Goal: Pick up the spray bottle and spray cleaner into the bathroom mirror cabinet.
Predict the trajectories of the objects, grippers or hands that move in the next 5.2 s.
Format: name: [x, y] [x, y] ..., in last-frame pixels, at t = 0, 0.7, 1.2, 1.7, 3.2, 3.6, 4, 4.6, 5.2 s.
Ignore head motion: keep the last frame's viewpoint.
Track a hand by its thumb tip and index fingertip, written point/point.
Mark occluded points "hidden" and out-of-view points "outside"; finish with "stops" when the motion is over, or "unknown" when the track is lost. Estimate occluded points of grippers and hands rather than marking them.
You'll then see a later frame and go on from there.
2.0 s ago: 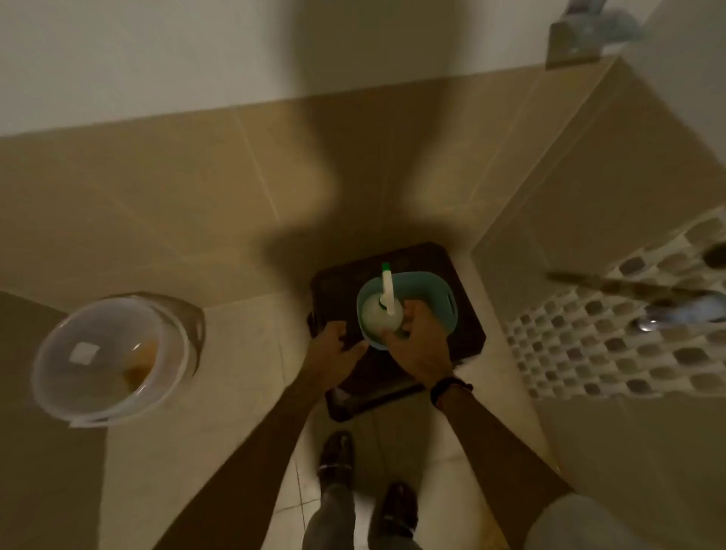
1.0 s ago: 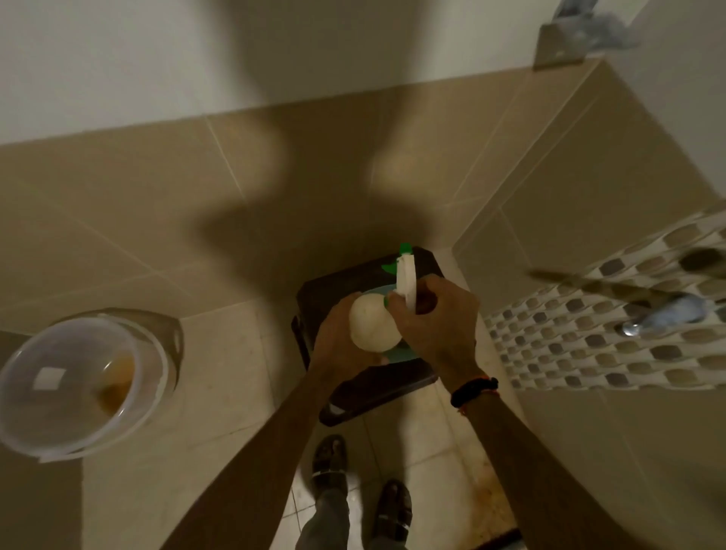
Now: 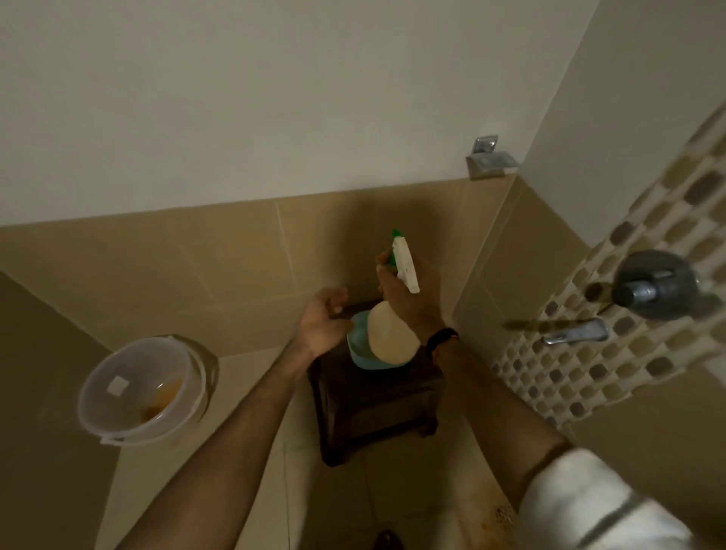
left hand: [352, 326]/[343, 296] outside unknown

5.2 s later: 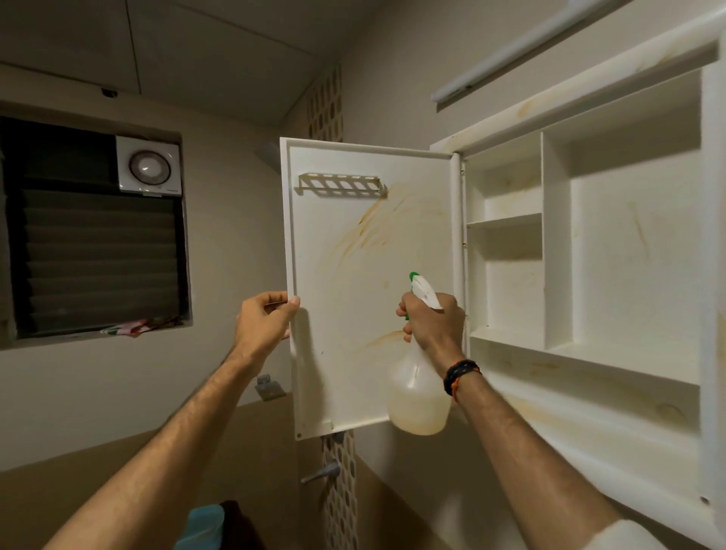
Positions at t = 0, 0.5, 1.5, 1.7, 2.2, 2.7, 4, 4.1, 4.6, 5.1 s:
translucent white spray bottle with green nozzle: [419, 370] [348, 315] [410, 307] [391, 327] [387, 363] [523, 325] [603, 423] [576, 417] [557, 465] outside
left hand: [293, 296]/[295, 296] [288, 224]/[290, 229] [291, 236]/[285, 235] [292, 262]/[284, 258] [297, 293]/[279, 278] [410, 281]/[407, 253] [500, 343]/[490, 310] [485, 342]/[475, 310] [453, 366]/[442, 337] [469, 445]/[457, 412]
right hand: [408, 302]/[403, 314] [327, 242]/[322, 259] [395, 233]/[387, 244] [369, 255]/[362, 267] [366, 289]/[365, 304] [501, 249]/[501, 268] [561, 322]/[565, 339] [533, 324]/[539, 341] [524, 366]/[525, 384] [504, 454]/[507, 474]

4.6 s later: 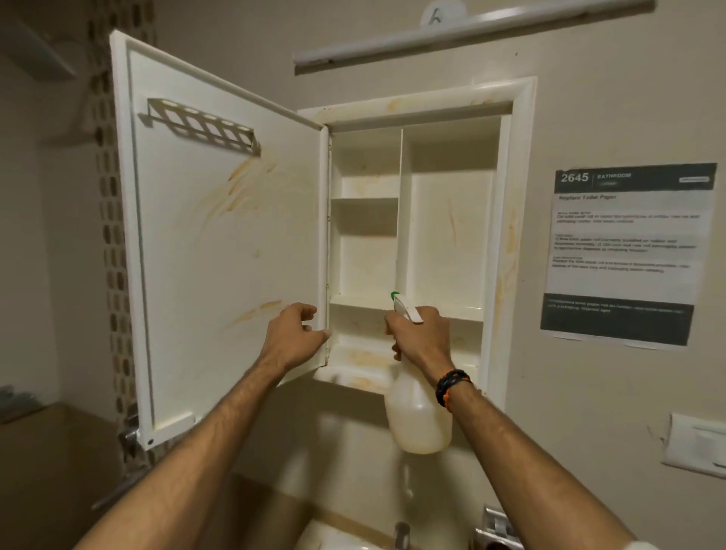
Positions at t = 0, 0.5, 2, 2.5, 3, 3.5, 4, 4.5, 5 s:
translucent white spray bottle with green nozzle: [416, 390] [411, 471] [537, 449] [528, 351] [536, 275] [468, 211] [424, 199] [477, 205] [426, 332]
left hand: [327, 329]/[312, 304] [342, 396]/[326, 371] [442, 325]/[452, 321] [432, 285]/[433, 278] [441, 236]/[442, 227] [408, 208]/[406, 198] [353, 203]/[352, 192] [390, 211]/[390, 200] [369, 285]/[366, 275]
right hand: [392, 321]/[391, 335] [374, 394]/[377, 409] [515, 352]/[508, 370] [517, 265]/[509, 284] [522, 181]/[514, 205] [443, 132]/[444, 148] [406, 120]/[406, 142] [475, 123]/[465, 142] [412, 267]/[411, 278]

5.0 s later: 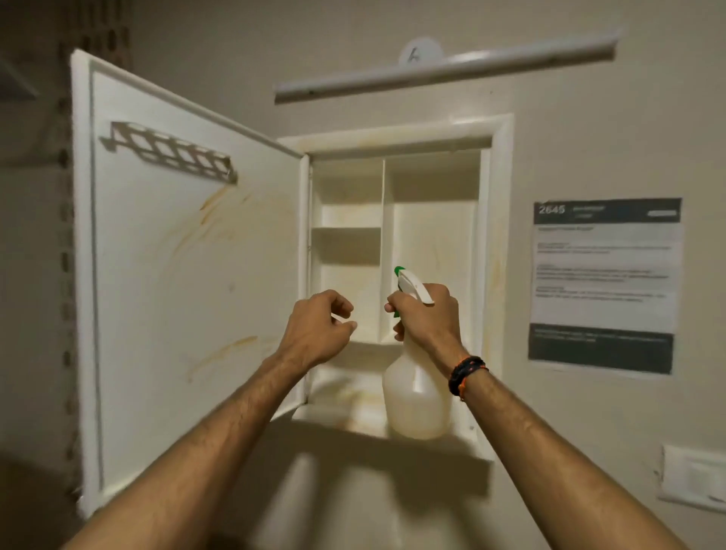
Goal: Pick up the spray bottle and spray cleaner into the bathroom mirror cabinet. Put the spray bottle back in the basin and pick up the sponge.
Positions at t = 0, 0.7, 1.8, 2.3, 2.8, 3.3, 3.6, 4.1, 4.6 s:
translucent white spray bottle with green nozzle: [415, 372] outside outside outside outside outside outside outside outside
left hand: [354, 321]/[350, 310] outside outside outside outside outside outside outside outside
right hand: [399, 302]/[398, 314] outside outside outside outside outside outside outside outside

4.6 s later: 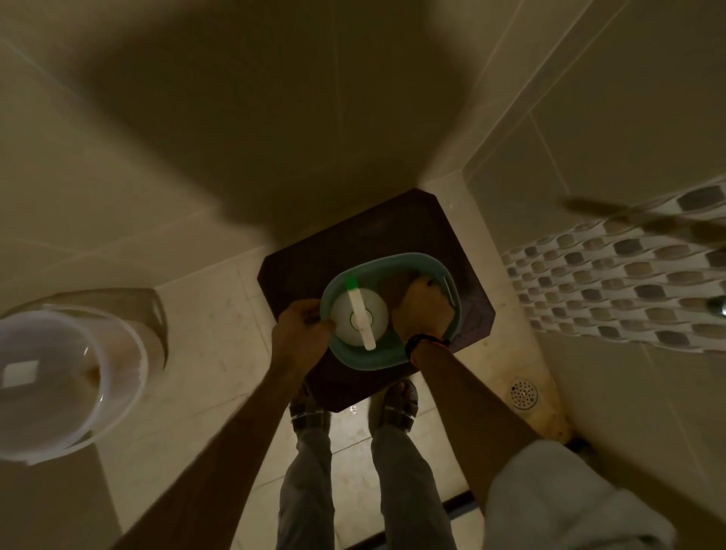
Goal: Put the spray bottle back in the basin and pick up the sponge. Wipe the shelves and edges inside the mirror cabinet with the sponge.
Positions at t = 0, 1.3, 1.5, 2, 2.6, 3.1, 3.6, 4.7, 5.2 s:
folded yellow sponge cloth: [400, 291] [416, 290] [417, 294] [417, 328] [551, 438] hidden hidden hidden hidden
left hand: [331, 318]/[322, 302] [323, 302]/[309, 284] [341, 291]/[332, 287] [395, 347]/[375, 315] [512, 453]/[537, 391] unknown
right hand: [400, 289]/[421, 285] [416, 295]/[441, 276] [423, 304]/[446, 277] [457, 327]/[449, 333] [573, 445]/[503, 358] unknown

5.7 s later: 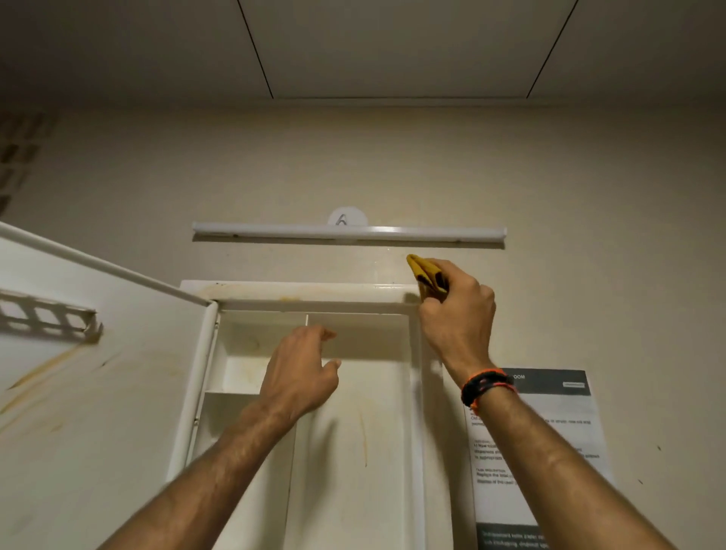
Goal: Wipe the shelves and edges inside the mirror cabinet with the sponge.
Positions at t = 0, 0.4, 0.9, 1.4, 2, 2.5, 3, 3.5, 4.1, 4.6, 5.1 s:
folded yellow sponge cloth: [428, 276] [411, 294] [356, 295] [412, 299] [320, 295] [323, 297] [276, 296] [249, 289] [206, 294] [214, 295] [272, 295]
left hand: [337, 356]/[331, 328] [321, 357]/[327, 329] [304, 352]/[303, 327] [304, 352]/[307, 334] [280, 369]/[283, 361] [268, 394]/[269, 373] [270, 397]/[270, 376] stops
right hand: [437, 300]/[421, 258] [401, 317]/[400, 273] [351, 326]/[340, 272] [412, 323]/[404, 272] [318, 318]/[305, 271] [316, 322]/[305, 275] [276, 320]/[256, 275] [242, 312]/[221, 269] [219, 294]/[183, 282] [221, 295]/[189, 286] [271, 321]/[241, 287]

